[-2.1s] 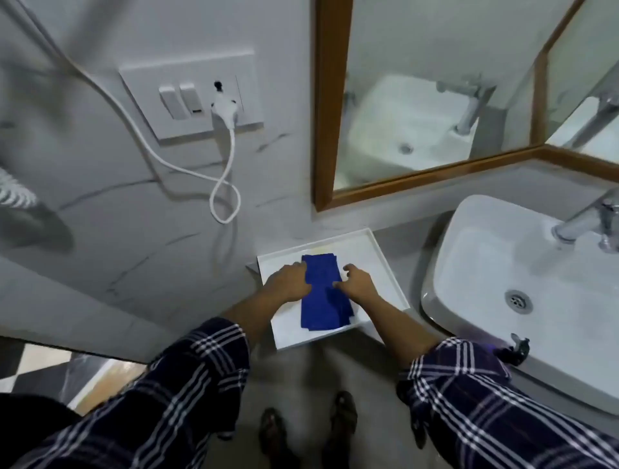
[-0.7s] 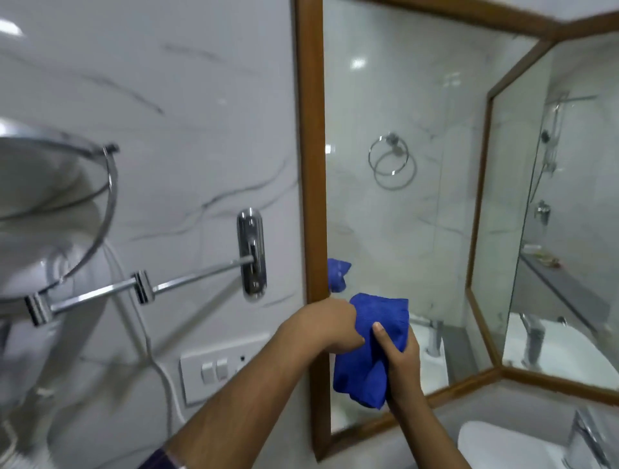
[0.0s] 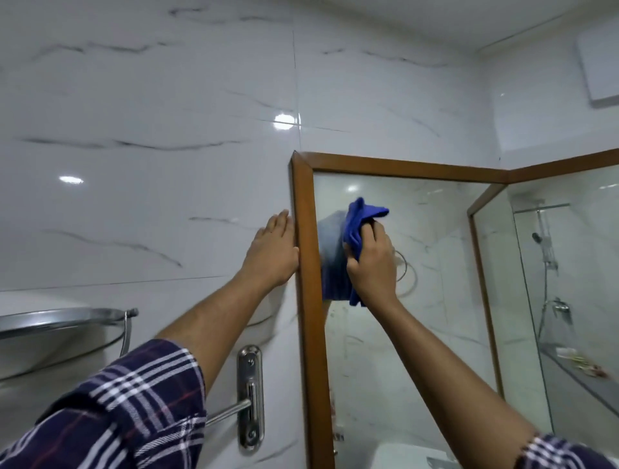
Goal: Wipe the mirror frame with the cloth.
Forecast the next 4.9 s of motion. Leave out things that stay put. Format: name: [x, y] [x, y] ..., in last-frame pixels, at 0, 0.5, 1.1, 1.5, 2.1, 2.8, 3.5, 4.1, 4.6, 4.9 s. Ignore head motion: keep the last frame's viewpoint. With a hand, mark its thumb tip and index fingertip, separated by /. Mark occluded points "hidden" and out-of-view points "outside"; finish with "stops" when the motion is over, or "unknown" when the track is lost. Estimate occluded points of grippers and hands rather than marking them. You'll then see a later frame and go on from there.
blue cloth: [356, 237] [329, 191] [337, 227] [333, 216] [362, 370] [343, 238] [377, 416] [353, 393] outside outside
left hand: [297, 243]/[289, 210] [303, 223]/[288, 195] [304, 224]/[290, 196] [305, 227]/[290, 198] [311, 246]/[289, 213] [307, 246]/[289, 217] [319, 279]/[288, 246] [324, 335]/[293, 297] [331, 369]/[294, 328] [334, 390]/[296, 348]
right hand: [349, 247]/[354, 230] [333, 208]/[329, 182] [332, 246]/[336, 213] [327, 231]/[325, 200] [362, 390]/[335, 367] [330, 253]/[328, 220] [369, 445]/[338, 423] [346, 415]/[335, 368] outside outside

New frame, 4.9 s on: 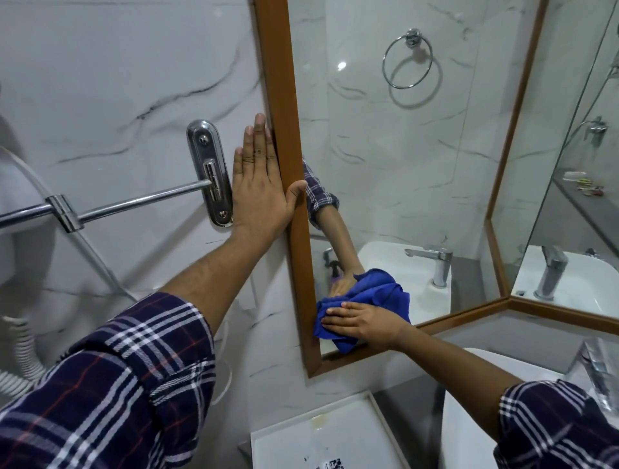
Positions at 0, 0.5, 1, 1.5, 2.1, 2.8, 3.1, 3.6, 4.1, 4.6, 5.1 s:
blue cloth: [358, 311] [361, 347] [354, 380] [325, 396] [326, 380] [357, 392] [329, 401] [302, 336] [303, 88] outside [327, 184]
left hand: [309, 175]/[262, 128] [309, 204]/[267, 159] [307, 206]/[266, 162] [307, 207]/[268, 163] [305, 211]/[269, 167] [303, 212]/[267, 167] [303, 211]/[267, 169] [294, 148]/[258, 98] [271, 8]/outside outside [282, 107]/[263, 49]
right hand: [355, 329]/[326, 323] [361, 361]/[335, 353] [362, 346]/[355, 344] [330, 379]/[324, 350] [341, 393]/[328, 349] [362, 363]/[355, 350] [335, 384]/[322, 362] [326, 305]/[317, 301] [319, 17]/[320, 8] outside [328, 212]/[312, 174]

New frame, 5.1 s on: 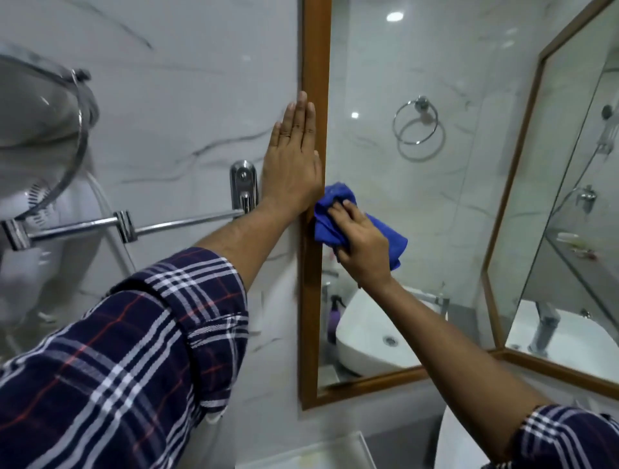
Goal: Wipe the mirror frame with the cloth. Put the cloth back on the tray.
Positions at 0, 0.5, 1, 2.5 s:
blue cloth: [343, 224] [345, 367] [347, 456] outside
left hand: [314, 159]/[304, 113] [328, 256]/[305, 222] [343, 406]/[360, 379] outside
right hand: [342, 250]/[331, 215] [348, 386]/[328, 361] [346, 431]/[333, 413] outside

